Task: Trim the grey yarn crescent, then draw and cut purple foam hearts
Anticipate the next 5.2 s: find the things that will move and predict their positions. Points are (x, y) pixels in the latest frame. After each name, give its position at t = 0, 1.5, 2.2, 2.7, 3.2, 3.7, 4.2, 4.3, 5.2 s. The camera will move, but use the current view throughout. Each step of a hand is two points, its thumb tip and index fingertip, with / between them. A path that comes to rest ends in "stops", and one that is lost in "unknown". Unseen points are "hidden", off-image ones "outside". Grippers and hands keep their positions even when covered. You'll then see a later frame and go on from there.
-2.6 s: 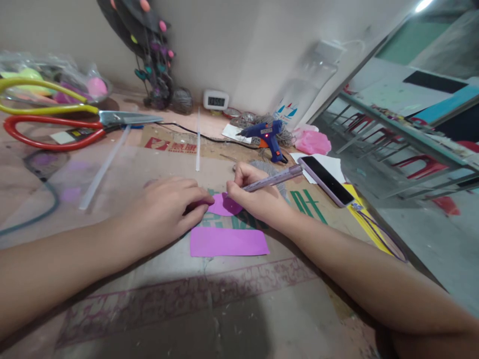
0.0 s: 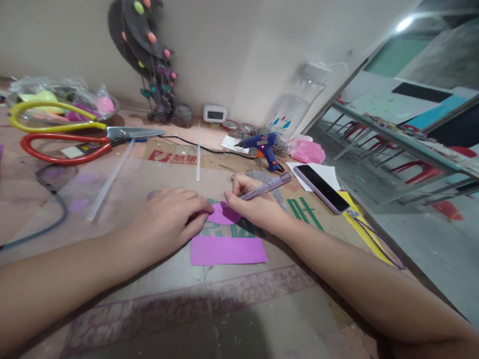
lilac pen: (259, 191) (261, 192) (271, 186) (267, 190) (268, 193) (264, 192) (262, 191) (262, 191) (287, 262)
purple foam half-heart piece: (222, 213) (222, 213) (222, 213) (217, 211) (214, 211) (214, 212) (214, 212) (214, 212) (215, 205)
left hand: (206, 213)/(209, 215) (205, 213)/(210, 215) (205, 215)/(210, 220) (208, 215)/(214, 199) (207, 216)/(213, 200) (208, 216)/(215, 204) (208, 216)/(216, 205) (208, 216)/(216, 204) (204, 205)/(212, 202)
right hand: (224, 194)/(239, 198) (226, 200)/(239, 203) (229, 184)/(241, 193) (226, 187)/(236, 194) (226, 187)/(236, 189) (227, 192)/(242, 196) (228, 191)/(242, 197) (228, 192)/(242, 197) (219, 264)/(229, 270)

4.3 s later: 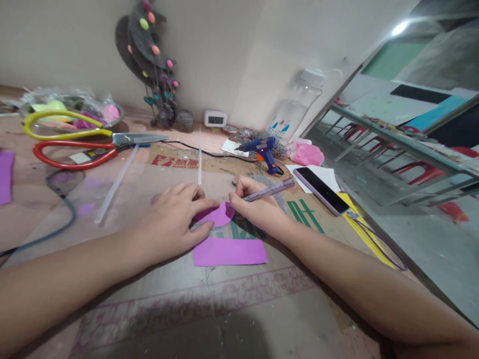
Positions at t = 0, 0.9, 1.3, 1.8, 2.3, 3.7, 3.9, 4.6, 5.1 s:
lilac pen: (262, 193) (286, 261) (247, 253) (232, 252) hidden (282, 197) (274, 207) (278, 217) (304, 209)
purple foam half-heart piece: (216, 214) (217, 207) (208, 195) (207, 196) (206, 197) (209, 226) (211, 218) stops
purple foam rectangular strip: (230, 252) (221, 252) (246, 198) (247, 200) (247, 200) (248, 191) stops
left hand: (210, 218)/(217, 207) (206, 207)/(213, 204) (194, 192)/(199, 190) (193, 194)/(199, 191) (189, 197)/(195, 194) (193, 226)/(209, 205) (195, 220)/(208, 200) stops
right hand: (229, 194)/(242, 199) (221, 264)/(231, 270) (214, 253)/(217, 240) (203, 252)/(207, 237) unknown

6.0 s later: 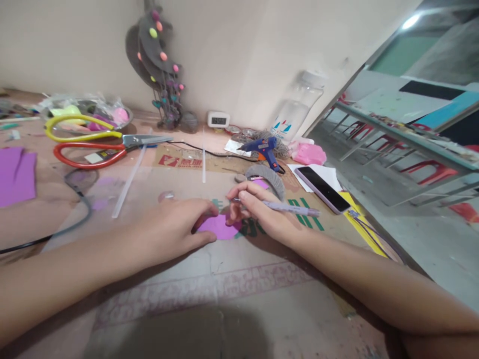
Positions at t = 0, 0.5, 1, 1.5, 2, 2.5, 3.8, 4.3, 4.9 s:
left hand: (211, 232)/(212, 220) (210, 228)/(214, 221) (209, 227)/(222, 217) stops
right hand: (237, 191)/(232, 199) (241, 194)/(240, 194) (236, 199)/(248, 200) (235, 206)/(251, 211) (234, 206)/(250, 210) (230, 205)/(246, 210) (235, 205)/(249, 209) (235, 204)/(250, 209) (239, 207)/(253, 210)

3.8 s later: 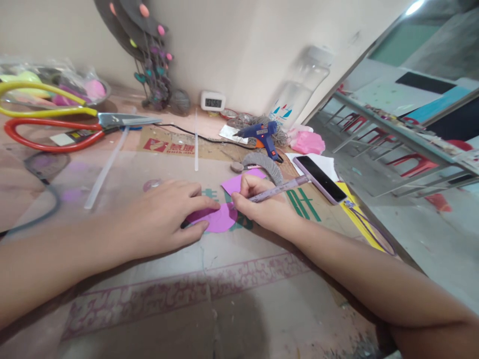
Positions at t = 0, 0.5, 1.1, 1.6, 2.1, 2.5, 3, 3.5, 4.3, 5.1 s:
lilac pen: (272, 191) (271, 192) (275, 192) (275, 200) (285, 178) (278, 182) (274, 185) (274, 185) (273, 187) (299, 165)
purple foam half-heart piece: (216, 217) (216, 217) (216, 217) (216, 217) (216, 217) (216, 217) (217, 216) (215, 216) (219, 220) (183, 183)
left hand: (203, 218)/(217, 211) (204, 219)/(216, 210) (204, 219)/(218, 210) (203, 219)/(217, 210) (197, 194)/(207, 190) (208, 231)/(212, 195) (200, 221)/(221, 191) (192, 224)/(202, 188) (208, 227)/(216, 204) (207, 186)/(210, 184)
right hand: (231, 194)/(246, 199) (232, 194)/(248, 199) (236, 196)/(250, 200) (232, 206)/(249, 210) (247, 164)/(252, 178) (241, 167)/(243, 179) (240, 169)/(240, 178) (241, 171)/(241, 179) (239, 174)/(239, 179) (261, 155)/(270, 180)

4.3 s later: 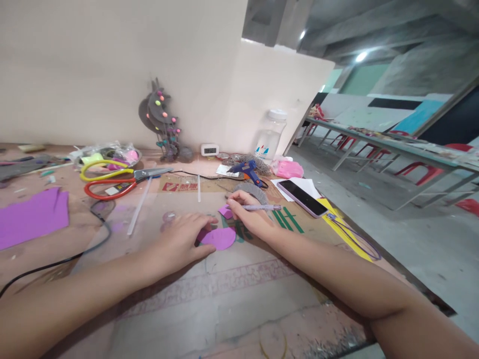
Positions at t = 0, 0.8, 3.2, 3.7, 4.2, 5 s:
lilac pen: (253, 207) (259, 191) (213, 238) (212, 234) (213, 233) (249, 188)
purple foam half-heart piece: (218, 238) (190, 210) (188, 203) stops
translucent hot glue stick: (139, 206) (139, 206) hidden hidden (190, 153) (140, 165)
translucent hot glue stick: (199, 183) (199, 183) (199, 183) (197, 167) (196, 156) (148, 167)
left hand: (210, 244)/(215, 226) (205, 210)/(208, 210) unknown
right hand: (227, 200)/(229, 204) (232, 188)/(246, 202) (206, 236)/(215, 236) (206, 236)/(214, 235) (207, 236)/(215, 236) (252, 163)/(251, 200)

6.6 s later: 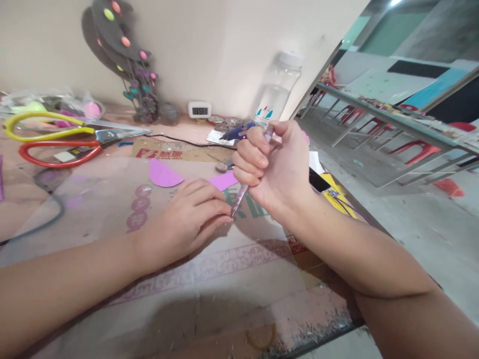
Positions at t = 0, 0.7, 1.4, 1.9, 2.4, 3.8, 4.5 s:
lilac pen: (249, 176) (249, 172) (238, 149) (248, 183) (258, 194) (247, 194) (250, 192)
purple foam rectangular strip: (227, 181) (227, 181) (234, 210) (225, 211) (222, 209) (214, 212) (214, 212)
left hand: (229, 217)/(228, 216) (224, 210)/(227, 213) (211, 248)/(215, 233) (203, 249)/(213, 232) (203, 244)/(210, 226) (200, 240)/(207, 226) (199, 241)/(206, 228)
right hand: (266, 112)/(275, 145) (276, 97)/(271, 142) (238, 137)/(231, 151) (223, 175)/(217, 188) (211, 195)/(217, 195) (204, 203)/(224, 207) (215, 200)/(228, 204)

